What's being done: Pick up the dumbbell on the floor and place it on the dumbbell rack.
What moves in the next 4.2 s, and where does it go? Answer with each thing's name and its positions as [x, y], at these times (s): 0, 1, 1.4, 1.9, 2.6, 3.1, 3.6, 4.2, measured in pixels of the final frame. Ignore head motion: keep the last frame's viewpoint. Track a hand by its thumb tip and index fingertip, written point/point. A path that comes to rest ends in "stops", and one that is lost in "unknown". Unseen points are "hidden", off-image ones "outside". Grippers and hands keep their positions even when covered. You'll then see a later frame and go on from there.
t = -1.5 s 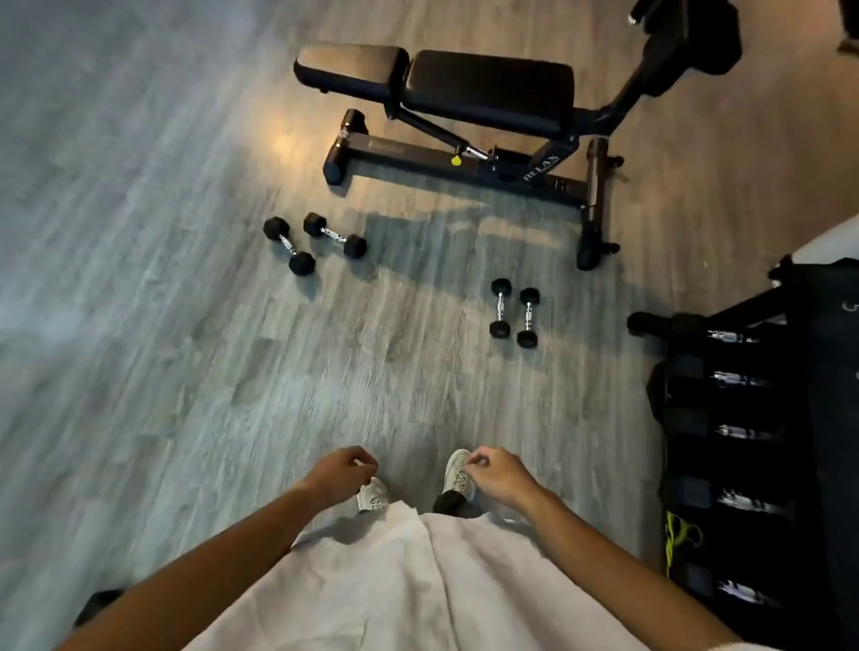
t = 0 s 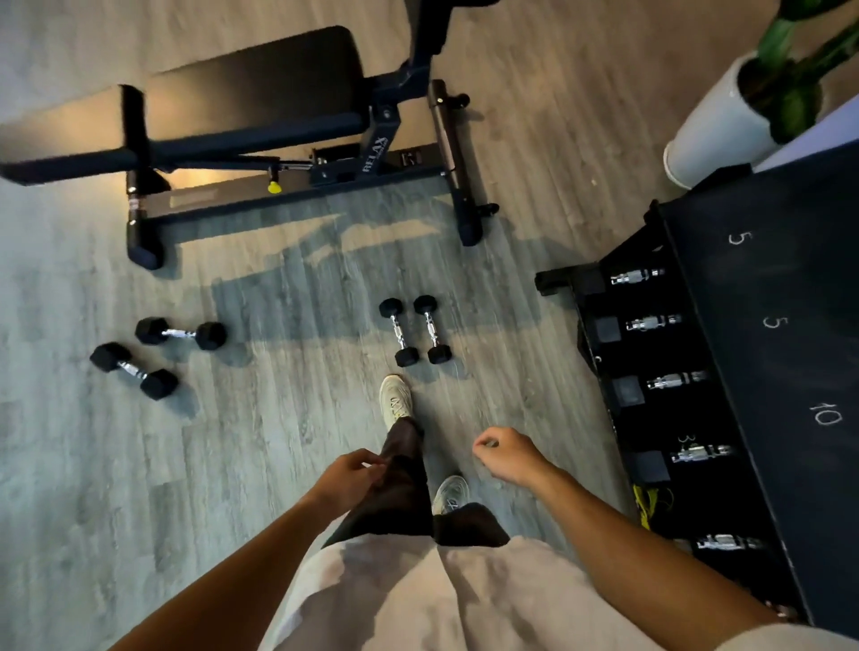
small black hex dumbbell: [432, 329] [432, 329] [430, 328] [453, 308] [676, 282] [818, 252] [811, 202] [787, 210]
left hand: [381, 467]/[387, 470] [435, 309]/[430, 299] [439, 308]/[431, 299] [447, 287]/[438, 278] [686, 241]/[656, 213] [847, 217]/[846, 186] outside [826, 209]/outside
right hand: [478, 449]/[471, 454] [439, 347]/[445, 356] [434, 341]/[442, 347] [467, 321]/[479, 324] [698, 314]/[710, 340] [796, 288]/[794, 327] [770, 210]/[743, 251] [727, 216]/[711, 247]

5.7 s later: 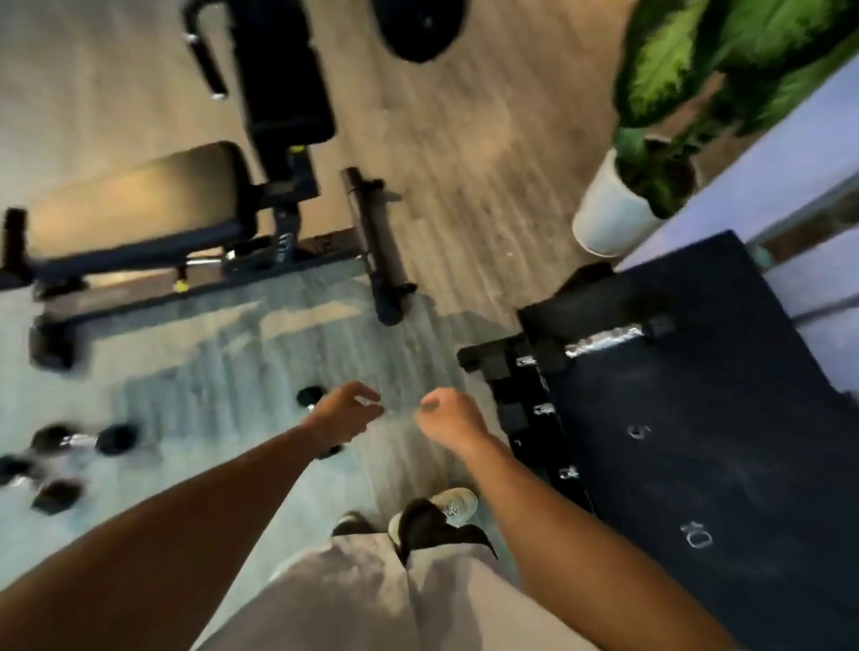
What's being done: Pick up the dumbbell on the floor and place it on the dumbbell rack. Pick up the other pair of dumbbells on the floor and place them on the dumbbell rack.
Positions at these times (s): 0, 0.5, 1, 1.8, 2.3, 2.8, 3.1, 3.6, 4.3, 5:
small black hex dumbbell: [319, 420] [319, 420] [319, 420] [319, 420] [321, 417] [279, 391] [255, 344] [417, 361] [674, 457] [673, 415]
left hand: [376, 416]/[375, 410] [227, 545]/[230, 543] [254, 491]/[256, 494] [311, 435]/[308, 448] [331, 431]/[320, 441] [268, 416]/[255, 411] [235, 377]/[216, 369] [372, 355]/[380, 334] [660, 415]/[695, 400] [693, 392]/[743, 405]
right hand: [422, 413]/[425, 413] [273, 494]/[277, 491] [268, 420]/[275, 419] [317, 398]/[314, 384] [323, 402]/[309, 399] [296, 375]/[297, 346] [278, 333]/[298, 305] [443, 388]/[490, 374] [654, 493]/[657, 525] [624, 406]/[622, 448]

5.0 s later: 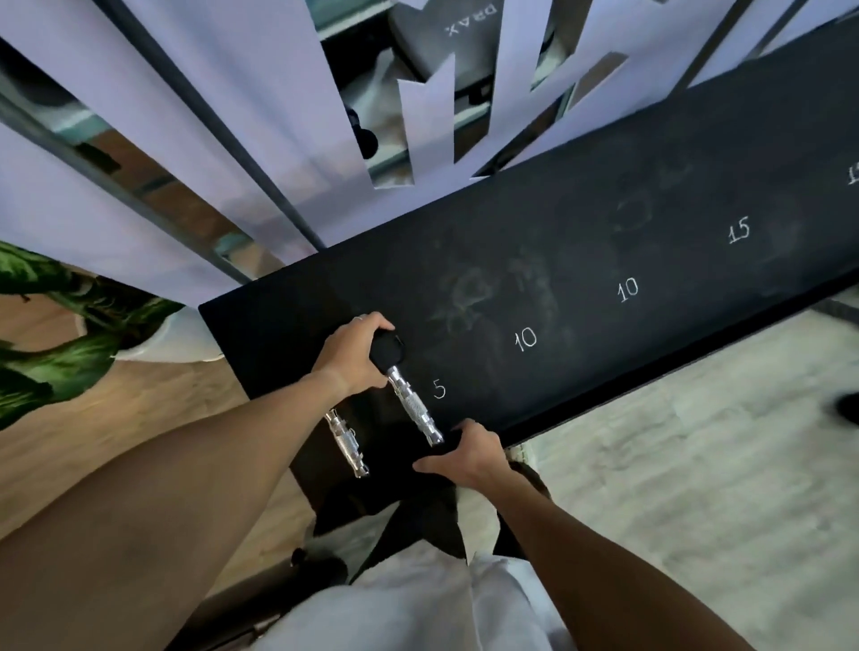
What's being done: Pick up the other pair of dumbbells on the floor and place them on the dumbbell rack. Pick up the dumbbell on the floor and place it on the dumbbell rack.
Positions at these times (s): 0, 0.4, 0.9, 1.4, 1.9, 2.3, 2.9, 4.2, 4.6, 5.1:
left hand: [386, 385]/[390, 331] [379, 385]/[390, 341] [382, 386]/[403, 344] [434, 393]/[440, 361] [829, 575]/[833, 571] outside outside outside outside outside
right hand: [415, 463]/[456, 431] [408, 458]/[452, 433] [404, 464]/[440, 441] [503, 491]/[515, 483] outside outside outside outside outside outside

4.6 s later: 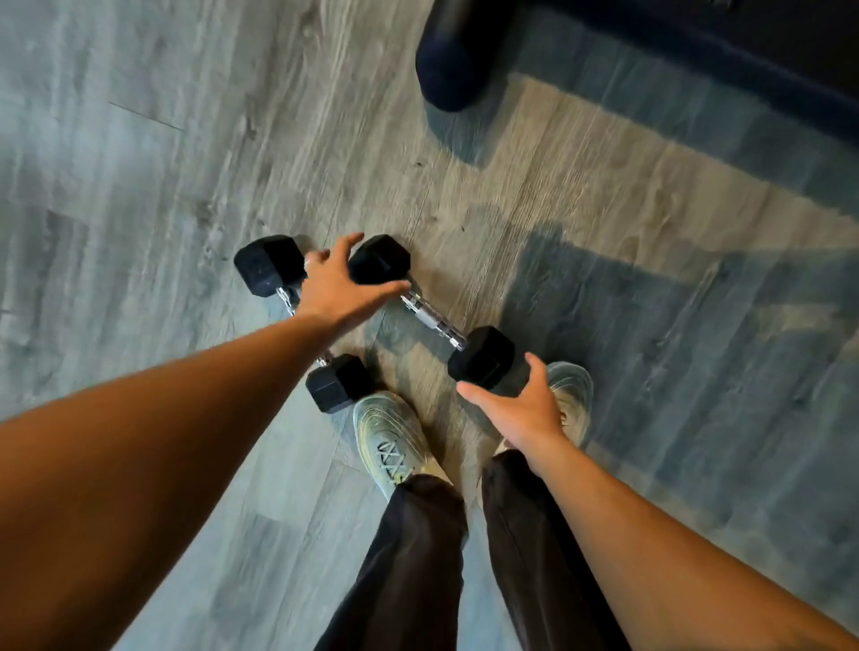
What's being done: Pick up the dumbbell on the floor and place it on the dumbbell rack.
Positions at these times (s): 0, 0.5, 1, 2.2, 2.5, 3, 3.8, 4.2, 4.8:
medium black hex dumbbell: [432, 315] [433, 318] outside hidden hidden hidden hidden hidden hidden
left hand: [412, 288]/[366, 242] [416, 275]/[387, 249] outside/[507, 443] unknown
right hand: [457, 380]/[524, 352] [466, 339]/[495, 338] outside unknown

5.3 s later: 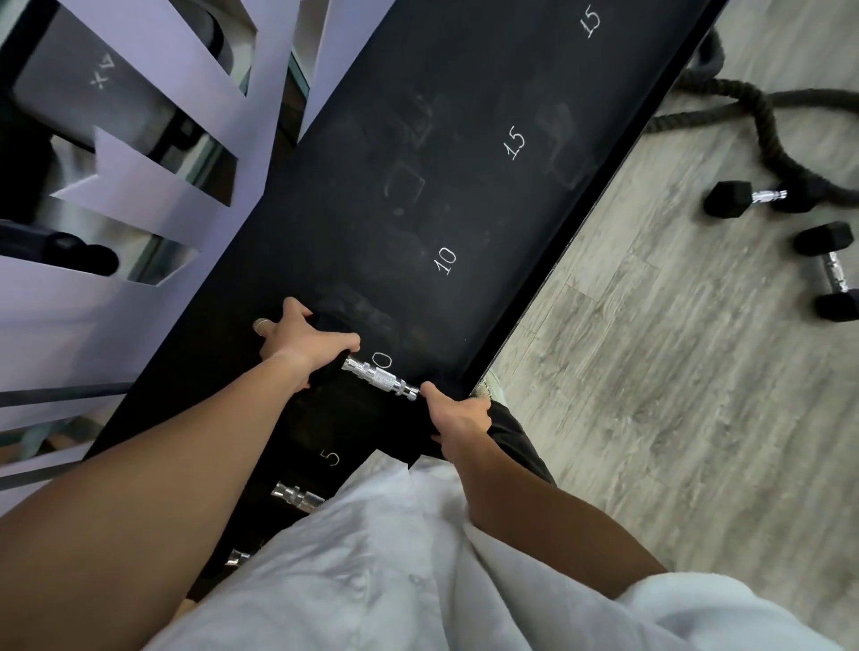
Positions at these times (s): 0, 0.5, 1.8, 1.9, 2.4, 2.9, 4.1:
left hand: [359, 346]/[314, 318] [360, 347]/[317, 317] outside outside outside outside outside
right hand: [415, 378]/[459, 400] [420, 391]/[454, 403] outside outside outside outside outside

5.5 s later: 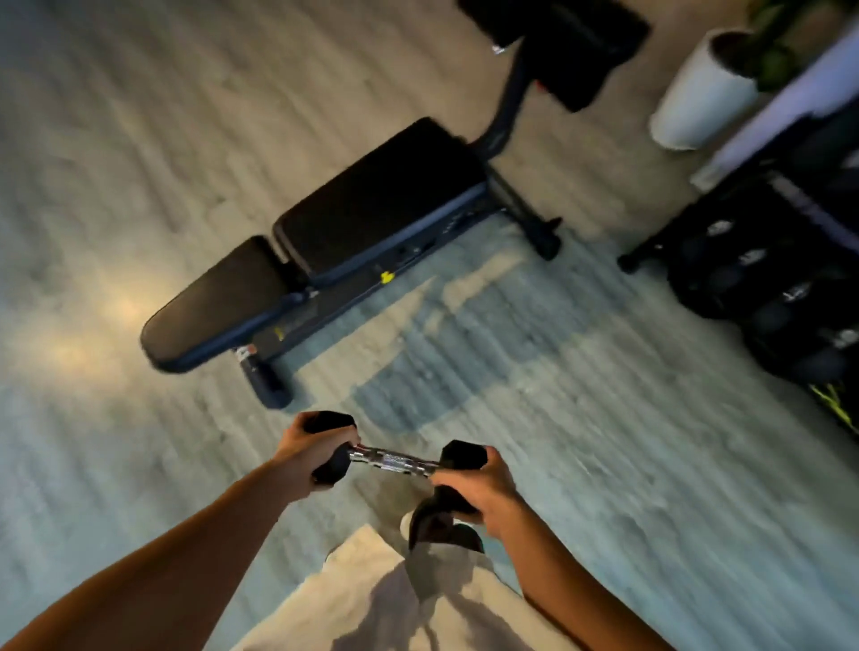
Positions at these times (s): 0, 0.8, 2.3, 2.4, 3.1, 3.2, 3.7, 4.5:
medium black hex dumbbell: [393, 462] [734, 303] outside outside outside outside outside outside
left hand: [358, 448]/[346, 451] [705, 285]/[673, 276] outside outside outside outside outside outside
right hand: [429, 480]/[448, 465] [739, 347]/[744, 359] outside outside outside outside outside outside

